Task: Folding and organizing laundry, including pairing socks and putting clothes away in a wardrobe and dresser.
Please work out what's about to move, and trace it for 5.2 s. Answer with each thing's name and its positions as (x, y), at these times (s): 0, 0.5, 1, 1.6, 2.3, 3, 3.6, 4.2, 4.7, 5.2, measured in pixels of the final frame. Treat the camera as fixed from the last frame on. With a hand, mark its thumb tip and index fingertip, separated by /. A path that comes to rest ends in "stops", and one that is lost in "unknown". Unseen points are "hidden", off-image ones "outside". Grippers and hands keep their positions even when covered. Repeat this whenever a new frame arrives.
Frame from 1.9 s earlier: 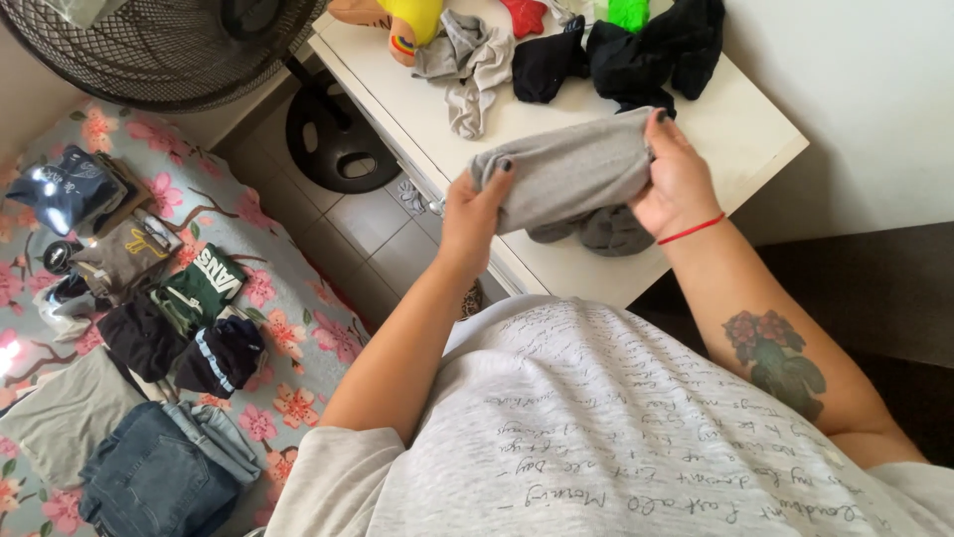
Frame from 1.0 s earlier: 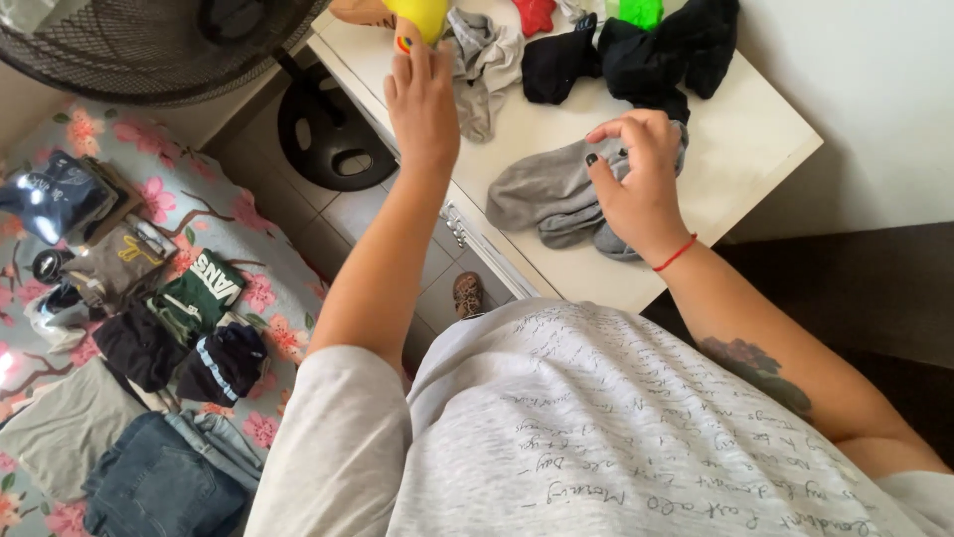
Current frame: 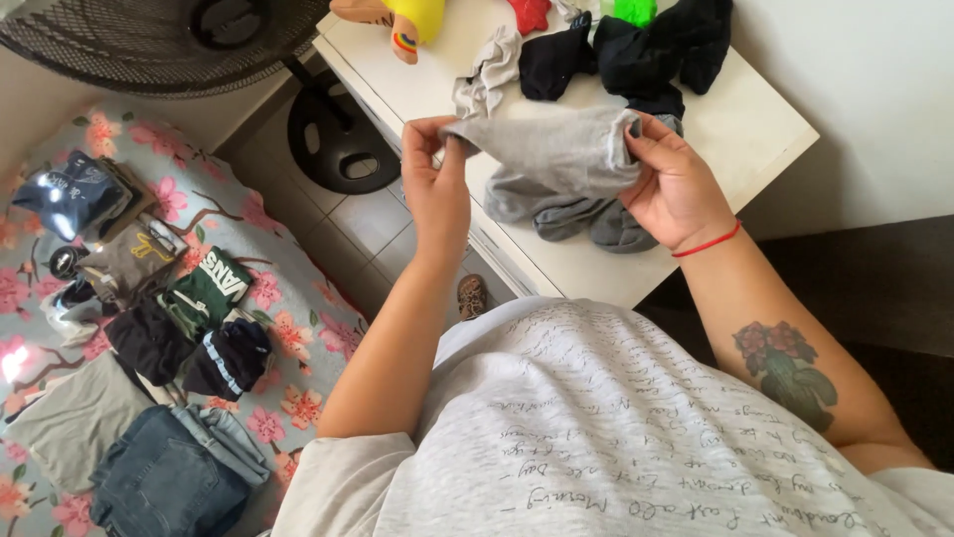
gray ankle sock: (514, 197) (514, 197) (514, 197) (514, 197) (526, 174) (538, 151) (569, 207) (580, 161) stops
gray ankle sock with logo: (549, 149) (571, 175) (585, 180) (615, 258) (578, 170) (539, 151) (569, 207) (580, 161) stops
left hand: (455, 134)/(454, 133) (545, 178)/(542, 169) (555, 207)/(547, 192) (555, 261)/(582, 256) (502, 193)/(509, 193) (539, 179)/(527, 175) (520, 177)/(530, 170) (538, 150)/(560, 122) (573, 54)/(589, 47) (485, 87)/(448, 39)
right hand: (629, 131)/(620, 119) (588, 173)/(596, 157) (619, 171)/(611, 160) (637, 173)/(609, 179) (662, 118)/(658, 123) (545, 167)/(555, 159) (594, 155)/(572, 188) (595, 158)/(616, 128) (672, 135)/(669, 118) (592, 46)/(577, 17)

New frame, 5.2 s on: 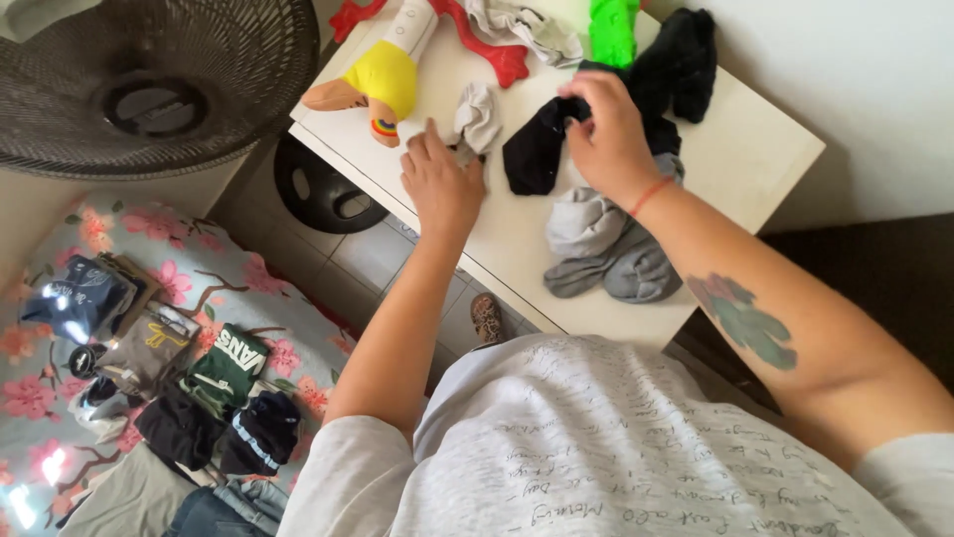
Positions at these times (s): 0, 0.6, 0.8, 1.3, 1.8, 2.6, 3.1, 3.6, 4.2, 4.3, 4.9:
white ankle sock: (525, 30) (545, 51) (566, 163) (631, 271) (636, 295) (610, 289) (631, 289) (616, 276) (582, 280) (588, 266) (423, 264)
left hand: (474, 161)/(429, 122) (472, 162)/(433, 120) (542, 167)/(540, 145) (628, 296)/(631, 258) (630, 340)/(593, 324) (587, 295)/(575, 292) (579, 308)/(609, 280) (599, 294)/(585, 287) (460, 259)/(481, 259) (461, 249)/(485, 248) (439, 229)/(430, 222)
right hand: (582, 120)/(562, 95) (573, 54)/(579, 68) (616, 154)/(602, 149) (647, 273)/(649, 260) (655, 277)/(653, 270) (642, 302)/(625, 312) (709, 344)/(640, 296) (627, 311)/(613, 317) (668, 266)/(670, 260) (669, 238)/(680, 245) (587, 203)/(557, 189)

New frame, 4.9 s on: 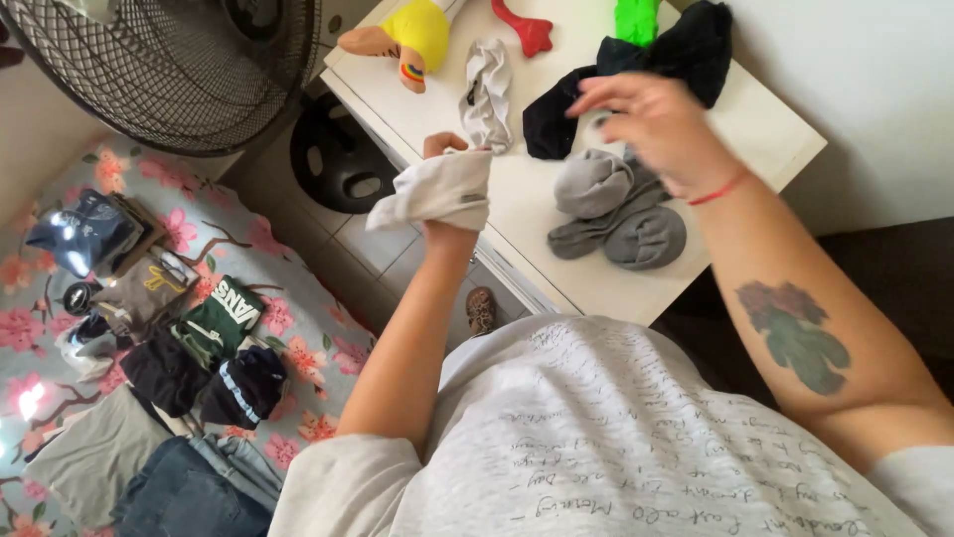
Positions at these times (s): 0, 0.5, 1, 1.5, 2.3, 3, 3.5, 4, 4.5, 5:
white ankle sock: (437, 194) (506, 157) (484, 122) stops
white ankle sock: (486, 94) (496, 54) (604, 73) (632, 132) (610, 169) (614, 149) (588, 169) (595, 183) (573, 188) (610, 232)
left hand: (457, 155)/(449, 149) (461, 118)/(468, 109) (613, 80)/(614, 64) (599, 167)/(641, 127) (611, 195)/(606, 197) (599, 179)/(600, 171) (567, 190)/(543, 186) (593, 218)/(592, 193) (556, 180)/(565, 168) (627, 270)/(597, 289)
right hand: (601, 133)/(575, 114) (521, 66)/(499, 40) (634, 101)/(620, 100) (634, 159)/(647, 90) (618, 189)/(603, 176) (627, 173)/(634, 178) (613, 152)/(607, 150) (617, 170)/(637, 179) (610, 195)/(616, 185) (590, 195)/(592, 190)

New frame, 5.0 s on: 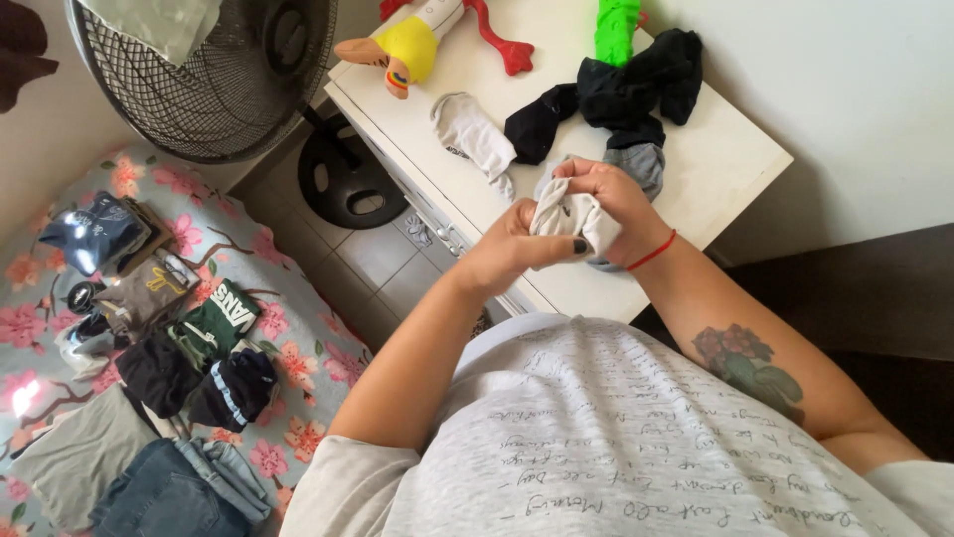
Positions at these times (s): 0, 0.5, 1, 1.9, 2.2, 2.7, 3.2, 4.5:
white ankle sock: (473, 137) (473, 137) (473, 137) (473, 137) (473, 137) (471, 157) (521, 168) (868, 528)
white ankle sock: (574, 221) (610, 262) (524, 195) (487, 127) (504, 145) (428, 114) (495, 149) outside
left hand: (580, 244)/(553, 264) (528, 264)/(532, 223) (535, 238)/(547, 214) (391, 139)/(394, 140) (432, 126)/(406, 113) (409, 108)/(429, 99) (461, 186)/(466, 164) outside
right hand: (555, 186)/(557, 181) (546, 230)/(532, 226) (617, 150)/(543, 167) (575, 89)/(578, 107) (505, 88)/(501, 83) (439, 99)/(438, 68) (508, 111)/(525, 84) outside

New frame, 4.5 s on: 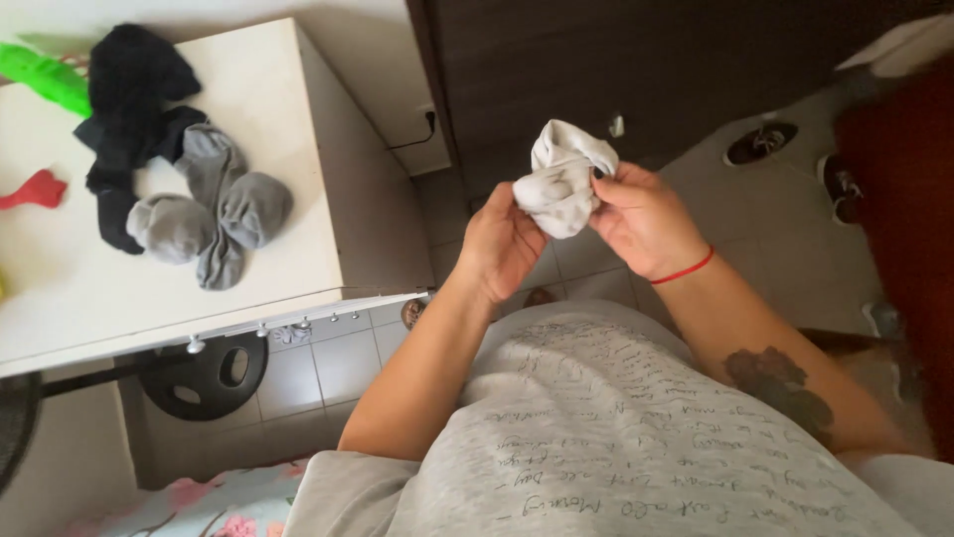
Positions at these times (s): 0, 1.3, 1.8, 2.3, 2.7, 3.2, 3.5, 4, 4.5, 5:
white ankle sock: (563, 179) (548, 239) (563, 185) (588, 198) (635, 210) (588, 217) (533, 245) (528, 263) (561, 268) (562, 264)
white ankle sock: (563, 179) (574, 236) (604, 174) (622, 188) (675, 199) (622, 196) (550, 222) (542, 234) (580, 242) (586, 239)
dark brown shoe cabinet flap door: (626, 33) (736, 31) (683, 147) (686, 149) (710, 131) outside (585, 31) stops
dark brown shoe cabinet flap door: (626, 119) (626, 119) (626, 119) (626, 119) (626, 119) (626, 119) (626, 119) (607, 128) (616, 177) (610, 205)
left hand: (518, 178)/(541, 182) (577, 251)/(557, 195) (600, 160)/(582, 130) (606, 171)/(597, 163) (649, 212)/(650, 167) (598, 208)/(610, 168) (532, 232)/(537, 201) (528, 241)/(528, 216) (567, 247)/(568, 225) (574, 231)/(560, 221)
right hand: (582, 172)/(583, 169) (713, 51)/(732, 49) (695, 196)/(695, 188) (685, 185)/(684, 177) (698, 160)/(695, 150) (724, 17)/outside (665, 83)/(690, 56) (599, 137)/(606, 125) (604, 227)/(601, 225) (599, 255)/(603, 235)

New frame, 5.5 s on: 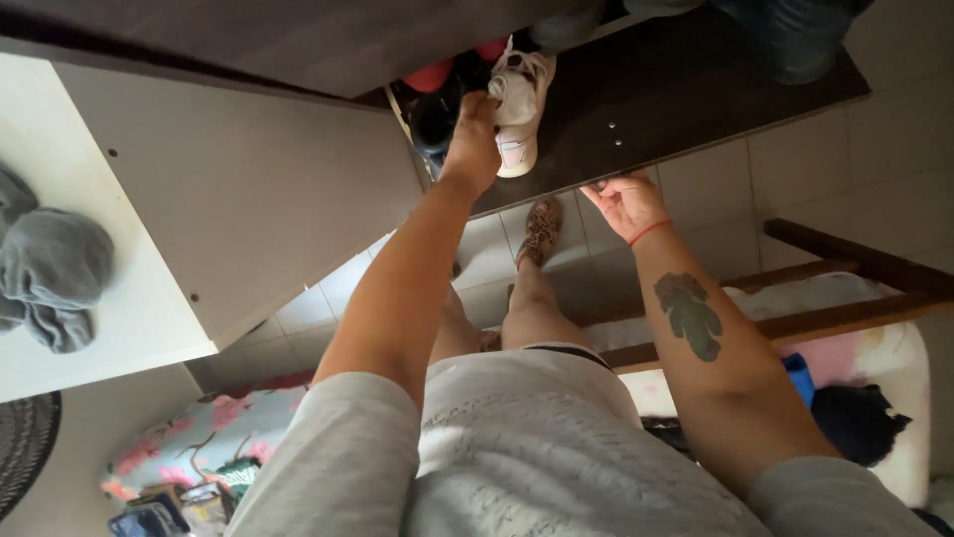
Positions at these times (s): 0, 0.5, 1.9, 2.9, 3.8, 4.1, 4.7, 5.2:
white ankle sock: (513, 98) (515, 88) (409, 198) (500, 74) (478, 65) hidden hidden hidden
white ankle sock: (513, 98) (515, 88) (409, 198) (500, 74) (478, 65) hidden hidden hidden
dark brown shoe cabinet flap door: (619, 119) (620, 108) (577, 35) (584, 105) (590, 86) (612, 78) (537, 66) (537, 66)
left hand: (479, 147)/(499, 104) (509, 112)/(491, 101) (386, 211)/(404, 219) (470, 106)/(493, 73) (492, 118)/(459, 78) (444, 169)/(429, 139) (62, 375)/(38, 368) outside
right hand: (603, 199)/(607, 171) (607, 190)/(619, 169) (581, 85)/(595, 48) (586, 181)/(582, 183) (594, 174)/(591, 158) (614, 153)/(609, 133) (576, 82)/(555, 55) outside

